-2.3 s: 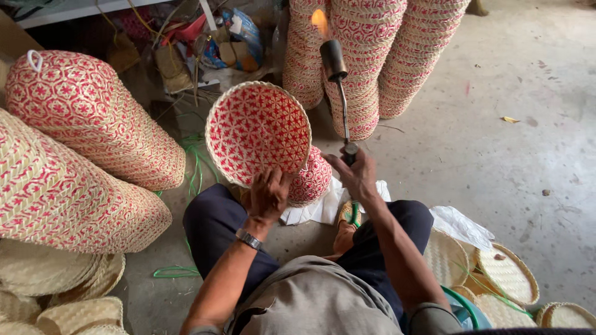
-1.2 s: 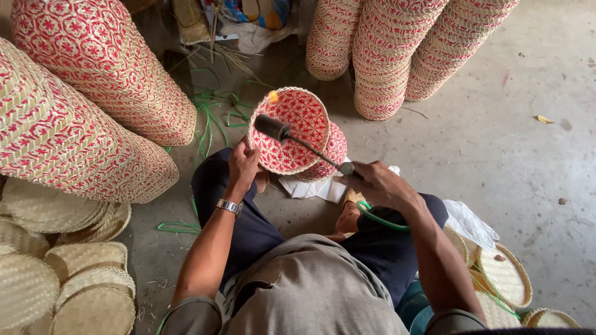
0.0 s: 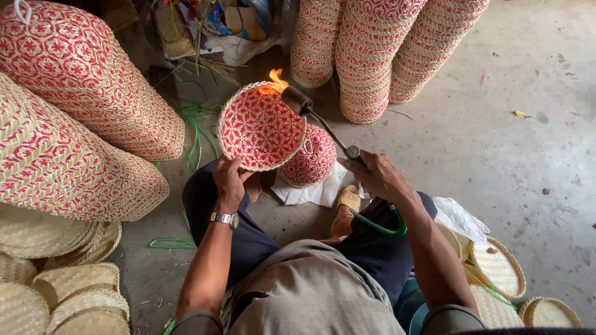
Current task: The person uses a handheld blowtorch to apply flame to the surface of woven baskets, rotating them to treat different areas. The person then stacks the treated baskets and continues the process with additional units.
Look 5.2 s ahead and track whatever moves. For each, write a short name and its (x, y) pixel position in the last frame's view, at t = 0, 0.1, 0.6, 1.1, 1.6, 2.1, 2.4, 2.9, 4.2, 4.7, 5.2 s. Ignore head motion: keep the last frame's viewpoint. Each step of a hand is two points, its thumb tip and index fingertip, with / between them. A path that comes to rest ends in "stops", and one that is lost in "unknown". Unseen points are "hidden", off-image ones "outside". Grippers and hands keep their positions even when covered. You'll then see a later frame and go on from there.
gas blowtorch with green hose: (330, 132) (337, 135) (334, 146) (329, 148) (331, 153) (334, 139) (342, 147) (343, 128) (331, 126) (343, 117) (339, 105)
red patterned woven dome basket: (262, 127) (257, 123) (240, 113) (232, 100) (238, 102) (235, 114) (223, 112) (230, 114) (204, 101) (181, 206) (200, 190)
left hand: (239, 158)/(236, 147) (237, 156)/(233, 145) (239, 155)/(232, 145) (239, 141)/(240, 141) (234, 146)/(237, 145) (217, 147)/(227, 153) (220, 148)/(230, 158) (235, 153)/(249, 162) (213, 144)/(216, 138) (197, 226)/(174, 226) (217, 212)/(203, 194)
right hand: (345, 163)/(360, 175) (347, 162)/(362, 176) (348, 170)/(361, 184) (343, 177)/(355, 189) (349, 178)/(362, 192) (362, 165)/(358, 173) (367, 171)/(375, 183) (370, 156)/(362, 162) (355, 159)/(349, 163) (355, 146)/(354, 149) (352, 134)/(350, 137)

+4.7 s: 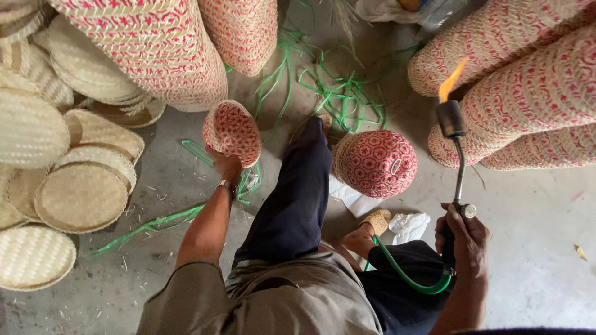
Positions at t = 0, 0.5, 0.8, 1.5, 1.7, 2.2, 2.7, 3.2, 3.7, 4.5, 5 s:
gas blowtorch with green hose: (461, 172) (457, 151) (453, 151) (458, 166) (456, 170) (434, 208) (464, 227) (448, 184) (394, 186) (475, 209) (526, 215)
red patterned woven dome basket: (233, 133) (253, 123) (267, 99) stops
red patterned woven dome basket: (380, 164) (380, 164) (380, 164) (380, 164) (380, 164) (380, 164) (380, 164) (380, 164) (380, 164) (380, 164) (390, 154)
left hand: (230, 157)/(210, 142) (251, 151)/(251, 127) (270, 162)/(259, 143) (278, 128)/(262, 114) (276, 125)/(269, 117) (319, 138)/(320, 120) (355, 169)/(356, 157) (366, 207)/(364, 195) (343, 221)/(336, 216) (372, 192)/(380, 181) (399, 159)/(396, 159)
right hand: (451, 210)/(443, 207) (450, 190)/(442, 189) (445, 190)/(439, 188) (446, 205)/(444, 199) (446, 202)/(443, 209) (443, 241)/(446, 264) (465, 251)/(462, 275) (452, 208)/(453, 229) (399, 209)/(410, 220) (475, 236)/(470, 258) (506, 247)/(494, 262)

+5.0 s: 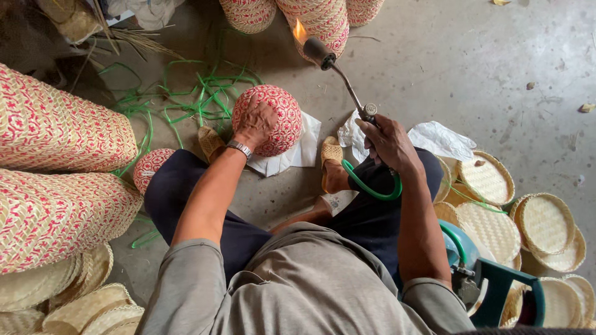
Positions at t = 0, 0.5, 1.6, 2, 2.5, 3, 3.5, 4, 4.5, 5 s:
gas blowtorch with green hose: (348, 86) (367, 85) (322, 93) (326, 99) (318, 119) (266, 158) (278, 140) (289, 127) (290, 128) (282, 147)
red patterned woven dome basket: (267, 119) (265, 124) (223, 150) (228, 149) (186, 131) (137, 117) (144, 131) (151, 149) (153, 143) (125, 111)
nested pair of red woven baskets: hidden hidden (270, 164) (284, 183) (300, 208) (282, 277) stops
left hand: (270, 119)/(271, 121) (257, 132)/(252, 110) (179, 160)/(185, 157) (179, 163)/(185, 160) (137, 159)/(139, 150) (68, 132)/(78, 124) (57, 122)/(66, 116) (70, 133)/(82, 127) (81, 145)/(95, 125) (60, 144)/(71, 117)
right hand: (360, 122)/(368, 138) (373, 122)/(373, 137) (300, 145)/(299, 142) (296, 158)/(305, 154) (315, 164)/(326, 154) (306, 188)/(311, 183) (322, 162)/(316, 159) (329, 152)/(336, 158) (329, 154)/(336, 158) (323, 165)/(337, 170)

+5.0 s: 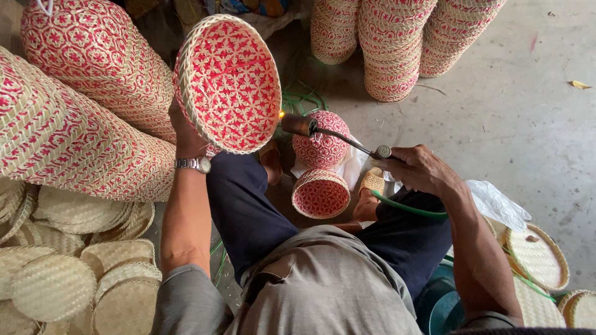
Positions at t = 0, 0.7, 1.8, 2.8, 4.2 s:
gas blowtorch with green hose: (345, 139) (340, 125) (348, 126) (357, 121) (384, 70)
red patterned woven dome basket: (228, 84) (258, 100) (280, 106) (267, 92) (191, 144)
left hand: (184, 89)/(196, 73) (216, 90)/(220, 83) (246, 116)/(249, 113) (228, 91)/(235, 86) (172, 146)/(173, 144)
right hand: (378, 162)/(389, 173) (362, 150)/(380, 157) (373, 149)/(387, 157) (389, 146)/(403, 161) (392, 111)/(395, 125)

